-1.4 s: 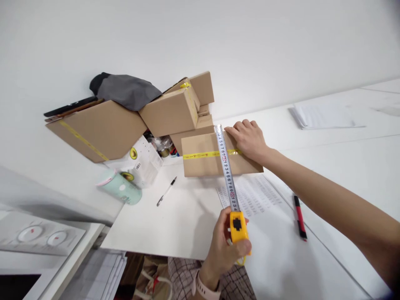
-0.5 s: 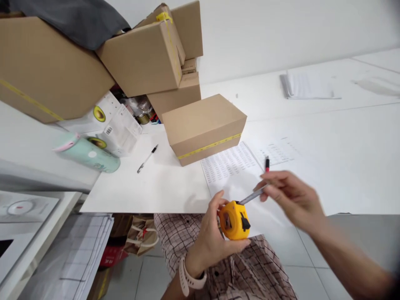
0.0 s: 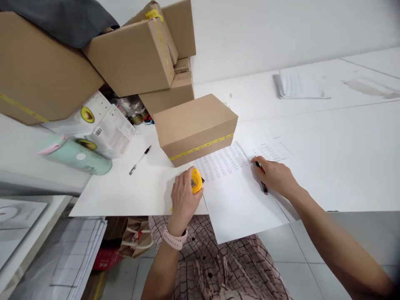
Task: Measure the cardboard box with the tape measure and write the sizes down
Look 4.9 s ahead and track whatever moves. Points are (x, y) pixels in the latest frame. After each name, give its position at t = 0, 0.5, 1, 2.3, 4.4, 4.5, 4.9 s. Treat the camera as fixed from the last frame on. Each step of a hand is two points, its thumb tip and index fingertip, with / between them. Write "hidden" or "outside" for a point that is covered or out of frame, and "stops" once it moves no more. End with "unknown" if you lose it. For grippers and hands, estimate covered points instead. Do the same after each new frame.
red and black pen: (261, 177) (270, 152) (262, 159) (260, 159) (262, 161) (262, 163) (272, 151)
left hand: (197, 187)/(194, 168) (259, 209)/(246, 182) (266, 209)/(248, 181) (265, 209)/(248, 181) (253, 200)/(249, 186) (231, 191)/(233, 183) (236, 195)/(232, 181)
right hand: (254, 165)/(253, 164) (251, 150)/(253, 161) (237, 160)/(244, 164) (239, 162)/(249, 168) (253, 156)/(250, 152) (257, 158)/(251, 154) (247, 155)/(250, 159)

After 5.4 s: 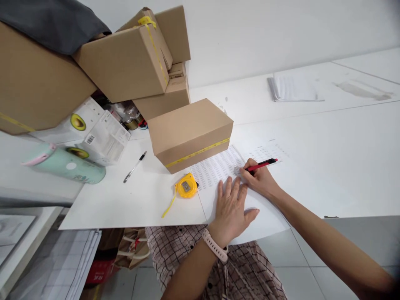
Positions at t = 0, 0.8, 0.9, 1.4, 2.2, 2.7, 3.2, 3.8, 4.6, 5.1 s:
yellow tape measure: (186, 187) (186, 187) (186, 187) (186, 187) (191, 182) (208, 204) (153, 191) (139, 143) (138, 144) (141, 147)
right hand: (238, 170)/(246, 174) (238, 170)/(243, 174) (238, 170)/(244, 174) (238, 169)/(244, 174) (269, 164)/(256, 157) (228, 185)/(216, 188) (259, 124)/(261, 127) (219, 106)/(225, 105) unknown

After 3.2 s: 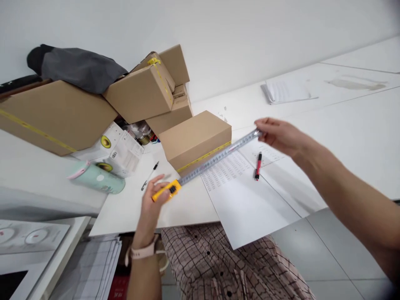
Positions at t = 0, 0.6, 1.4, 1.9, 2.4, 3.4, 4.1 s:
yellow tape measure: (169, 191) (154, 153) (154, 154) (156, 156) (176, 191) (187, 198) (253, 209)
small sealed cardboard box with yellow tape: (196, 142) (196, 142) (196, 142) (196, 142) (196, 142) (214, 152) (224, 152)
left hand: (170, 188)/(164, 176) (148, 144)/(146, 149) (149, 142)/(153, 149) (151, 148)/(154, 149) (172, 187)/(174, 175) (191, 195)/(181, 181) (262, 216)/(239, 189)
right hand: (253, 126)/(255, 128) (218, 115)/(223, 114) unknown

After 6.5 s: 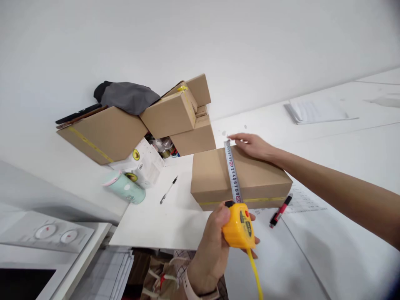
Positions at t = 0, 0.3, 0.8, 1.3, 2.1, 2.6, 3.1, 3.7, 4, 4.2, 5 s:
yellow tape measure: (238, 225) (189, 229) (187, 192) (241, 225) (246, 226) (240, 249) (256, 290) (241, 250) (202, 168) (205, 161) (213, 156)
small sealed cardboard box with yellow tape: (240, 177) (240, 177) (234, 171) (231, 159) (232, 162) (227, 175) (226, 165) stops
red and black pen: (281, 212) (281, 212) (281, 212) (281, 212) (281, 212) (281, 212) (281, 212) (281, 212) (281, 211) (283, 213) (325, 213)
left hand: (228, 211)/(237, 206) (188, 226)/(185, 206) (181, 187)/(183, 178) (244, 221)/(241, 207) (249, 224)/(244, 207) (246, 259)/(231, 224) outside/(259, 268) (253, 270)/(227, 221) (212, 180)/(200, 157) (211, 168)/(208, 153) (221, 164)/(215, 149)
right hand: (239, 138)/(231, 137) (296, 152)/(282, 151) (256, 138)/(258, 142) (246, 132)/(233, 127) (240, 139)/(223, 136) (239, 160)/(234, 150) (279, 173)/(262, 169) (279, 208)/(272, 202) (272, 204)/(281, 215) (275, 209)/(285, 215) (307, 202)/(311, 207)

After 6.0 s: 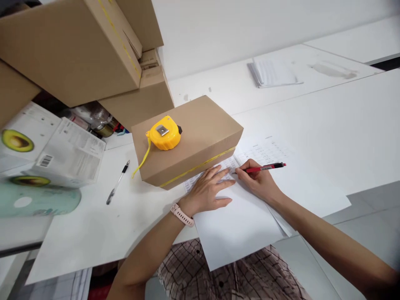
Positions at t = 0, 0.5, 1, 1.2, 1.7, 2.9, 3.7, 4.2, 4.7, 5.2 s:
yellow tape measure: (165, 133) (165, 133) (165, 133) (165, 133) (165, 133) (165, 133) (165, 133) (165, 133) (166, 132) (174, 143)
red and black pen: (260, 168) (258, 169) (258, 169) (258, 169) (258, 168) (259, 167) (260, 166) (280, 171) (268, 176) (268, 176)
left hand: (230, 200)/(234, 182) (230, 200)/(234, 182) (230, 200)/(234, 182) (230, 200)/(234, 182) (230, 200)/(234, 182) (230, 200)/(234, 183) (230, 200)/(234, 183) (228, 197)/(233, 182) (178, 147)/(159, 127) (184, 146)/(157, 128)
right hand: (235, 169)/(241, 175) (234, 171)/(243, 178) (236, 171)/(244, 178) (235, 171)/(244, 178) (234, 171)/(243, 178) (235, 169)/(245, 176) (236, 169)/(246, 176) (273, 171)/(263, 158) (278, 164)/(265, 156) (287, 162)/(277, 154)

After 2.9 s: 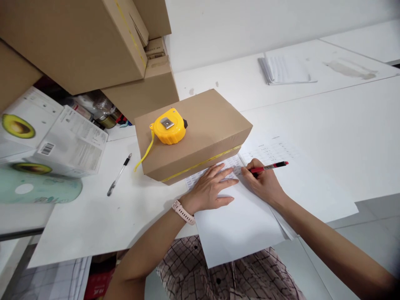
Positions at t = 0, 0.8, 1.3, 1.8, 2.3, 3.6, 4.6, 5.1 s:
yellow tape measure: (169, 127) (169, 127) (169, 127) (170, 125) (179, 137) (101, 148) (121, 144) (141, 173)
red and black pen: (266, 167) (267, 167) (287, 173) (273, 177) stops
left hand: (232, 199)/(237, 182) (232, 199)/(237, 182) (230, 196)/(236, 181) (182, 142)/(164, 119) (190, 141)/(162, 120) unknown
right hand: (240, 168)/(249, 176) (240, 168)/(250, 176) (279, 172)/(269, 158) (285, 165)/(271, 156) (295, 163)/(284, 154) (254, 78)/(246, 81) (220, 102)/(216, 115) (223, 85)/(227, 95)

